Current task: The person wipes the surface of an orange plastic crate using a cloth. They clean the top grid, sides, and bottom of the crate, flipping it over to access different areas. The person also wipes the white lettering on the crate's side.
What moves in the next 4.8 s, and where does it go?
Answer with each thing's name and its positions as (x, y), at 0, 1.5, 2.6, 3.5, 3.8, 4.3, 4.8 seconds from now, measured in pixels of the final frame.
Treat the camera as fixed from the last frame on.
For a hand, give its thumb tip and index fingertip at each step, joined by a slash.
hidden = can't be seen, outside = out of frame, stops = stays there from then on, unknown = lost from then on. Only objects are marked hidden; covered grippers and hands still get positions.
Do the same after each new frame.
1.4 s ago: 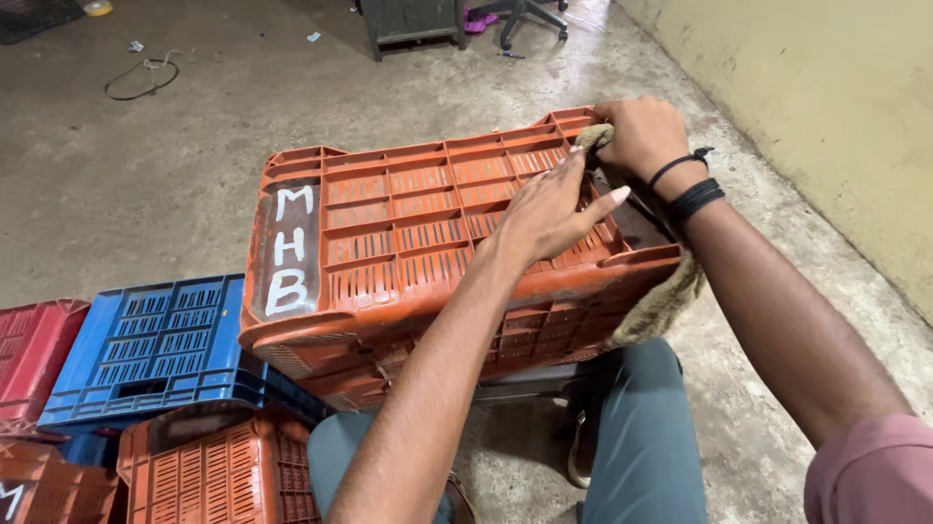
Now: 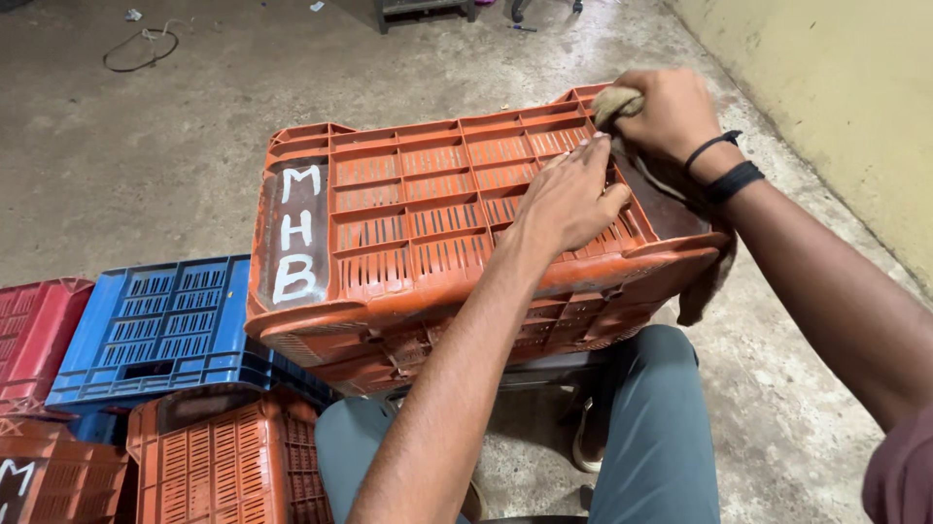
orange plastic crate with white MHB lettering: (481, 245) (488, 235) (478, 264) stops
beige cleaning cloth: (641, 146) (615, 308) (522, 318) (481, 310) (436, 278) (444, 277) (434, 289)
left hand: (622, 186)/(596, 131) (583, 191)/(594, 185) (371, 203)/(380, 178) (292, 202)/(275, 178) (232, 172)/(261, 187) (143, 181)/(251, 164) (144, 192)/(242, 161)
right hand: (615, 112)/(619, 82) (630, 261)/(663, 246) (422, 292)/(421, 257) (348, 213)/(335, 190) (332, 158)/(326, 131) (267, 221)/(248, 206) (306, 236)/(264, 247)

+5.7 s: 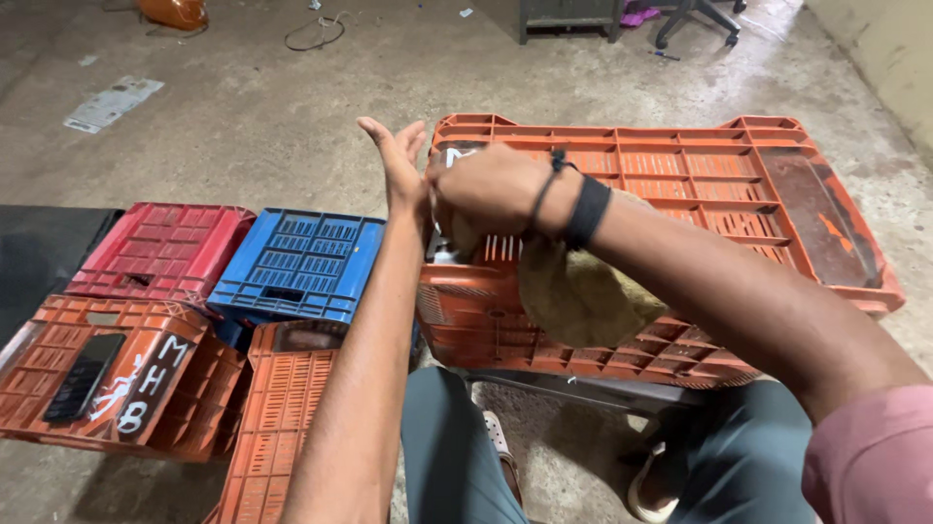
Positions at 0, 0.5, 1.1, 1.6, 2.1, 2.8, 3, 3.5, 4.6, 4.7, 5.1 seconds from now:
orange plastic crate with white MHB lettering: (649, 247) (649, 247) (649, 247) (649, 247) (649, 247) (629, 237) (638, 246) (620, 254) (630, 247) stops
beige cleaning cloth: (571, 279) (566, 268) (566, 268) (597, 228) (727, 228) (916, 228) (881, 188) (798, 177) (622, 217) (625, 217) (646, 188)
left hand: (355, 127)/(418, 118) (288, 157)/(341, 112) (265, 183)/(311, 131) (314, 152)/(351, 121) (368, 251)/(365, 231) (412, 194)/(402, 219) (426, 154)/(402, 191) (435, 169)/(416, 193) (385, 162)/(431, 154) (366, 168)/(409, 158) (439, 259)/(412, 229)
right hand: (471, 228)/(459, 210) (438, 167)/(430, 149) (466, 222)/(412, 219) (566, 120)/(541, 78) unknown

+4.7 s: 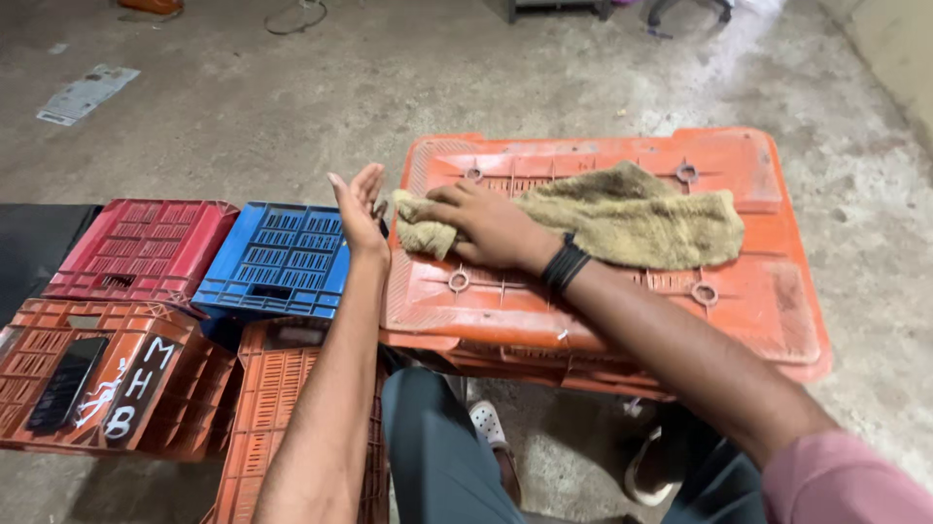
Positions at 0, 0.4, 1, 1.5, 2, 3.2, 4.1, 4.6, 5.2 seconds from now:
beige cleaning cloth: (598, 221) (618, 190) (601, 186) (607, 190) (606, 192) (608, 191) (584, 201) (598, 190) (573, 179)
left hand: (333, 177)/(379, 162) (408, 272)/(380, 241) (387, 199)/(381, 181) (459, 384)/(486, 369) (474, 393)/(502, 377) (436, 228)/(419, 204) (441, 237)/(413, 202) stops
right hand: (454, 242)/(415, 211) (490, 197)/(458, 173) (471, 220)/(448, 175) (473, 218)/(452, 172) (469, 226)/(446, 182) (482, 136)/(480, 111) (516, 153)/(510, 143) (462, 160)/(456, 146) (457, 174)/(443, 156)

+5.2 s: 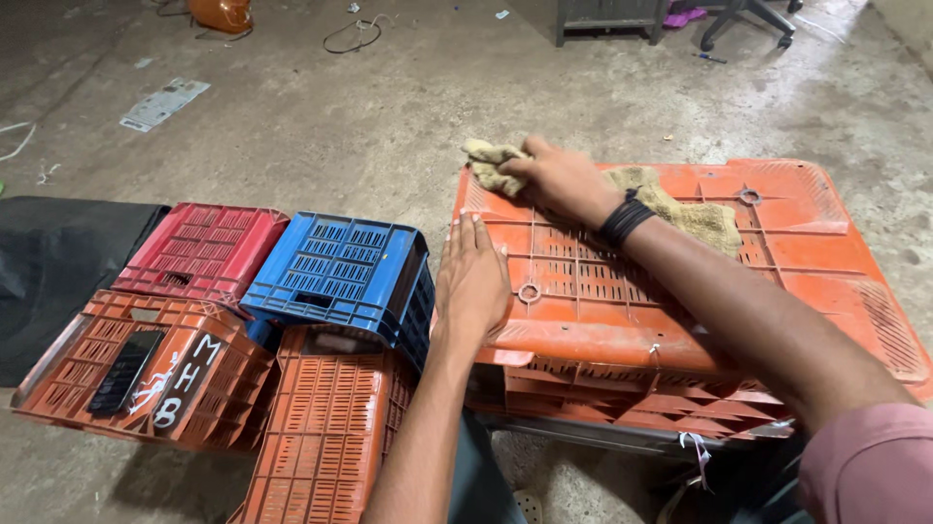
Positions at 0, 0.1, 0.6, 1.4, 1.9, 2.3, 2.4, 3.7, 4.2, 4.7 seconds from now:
beige cleaning cloth: (634, 201) (631, 202) (680, 219) (640, 218) (660, 198) (670, 226) (680, 223) (684, 238) (770, 209) (687, 264)
left hand: (497, 250)/(470, 216) (497, 249)/(470, 215) (496, 252)/(468, 216) (550, 201)/(537, 167) (562, 212)/(551, 184) (562, 209)/(546, 174) stops
right hand: (514, 189)/(500, 170) (532, 179)/(516, 162) (669, 161)/(639, 143) (626, 184)/(617, 168) (573, 186)/(572, 172) (652, 196)/(648, 174) (676, 193)/(668, 169) (633, 283)/(627, 244) (755, 245)/(760, 207) (587, 286)/(574, 254)

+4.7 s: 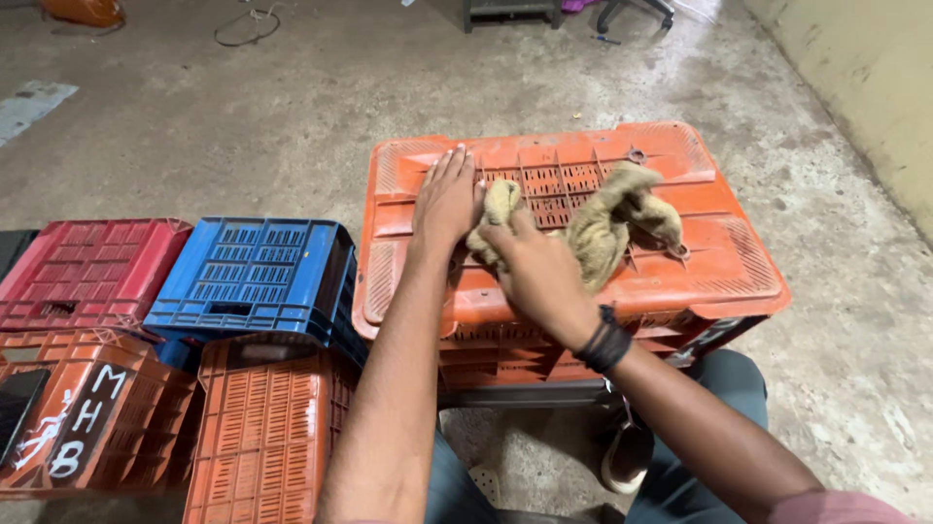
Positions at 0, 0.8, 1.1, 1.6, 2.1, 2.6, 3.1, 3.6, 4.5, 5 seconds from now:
beige cleaning cloth: (590, 226) (670, 235) (611, 275) (626, 268) (606, 287) (565, 277) (562, 279) (693, 261) (695, 280) (701, 276)
left hand: (480, 179)/(465, 149) (478, 180)/(463, 149) (479, 176)/(466, 147) (487, 175)/(473, 147) (444, 236)/(428, 199) (436, 272)/(417, 240) (425, 282)/(411, 241) (423, 279)/(406, 240) (602, 243)/(597, 199) (603, 238)/(596, 198)
right hand: (505, 256)/(489, 226) (606, 279)/(599, 234) (496, 306)/(482, 262) (523, 288)/(515, 247) (494, 284)/(491, 247) (414, 218)/(398, 196) (552, 233)/(522, 208) (720, 206)/(711, 169) (716, 260)/(707, 213) (736, 235)/(733, 199)

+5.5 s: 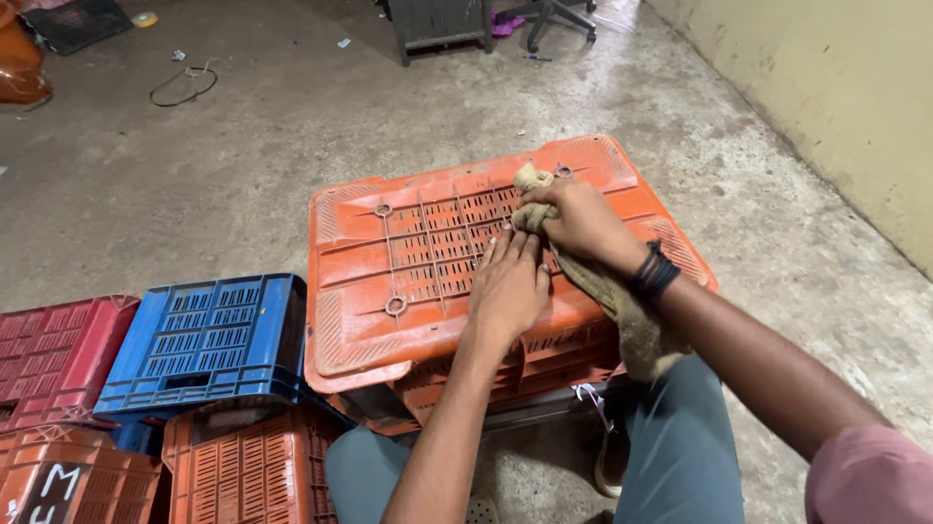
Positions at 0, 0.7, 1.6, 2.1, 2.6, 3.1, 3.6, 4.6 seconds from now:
beige cleaning cloth: (598, 277) (609, 277) (561, 275) (561, 263) (517, 277) (525, 277) (491, 289) (451, 250)
left hand: (541, 266)/(528, 230) (540, 268)/(528, 232) (446, 228)/(417, 195) (443, 232)/(416, 198) (440, 238)/(410, 201) (442, 232)/(404, 201) (438, 236)/(394, 199) (468, 304)/(441, 269)
right hand: (540, 218)/(529, 202) (523, 175)/(514, 161) (478, 183)/(469, 172) (523, 166)/(514, 146) (423, 183)/(418, 168) (470, 168)/(473, 148) (396, 180)/(391, 168) (337, 185)/(325, 176)

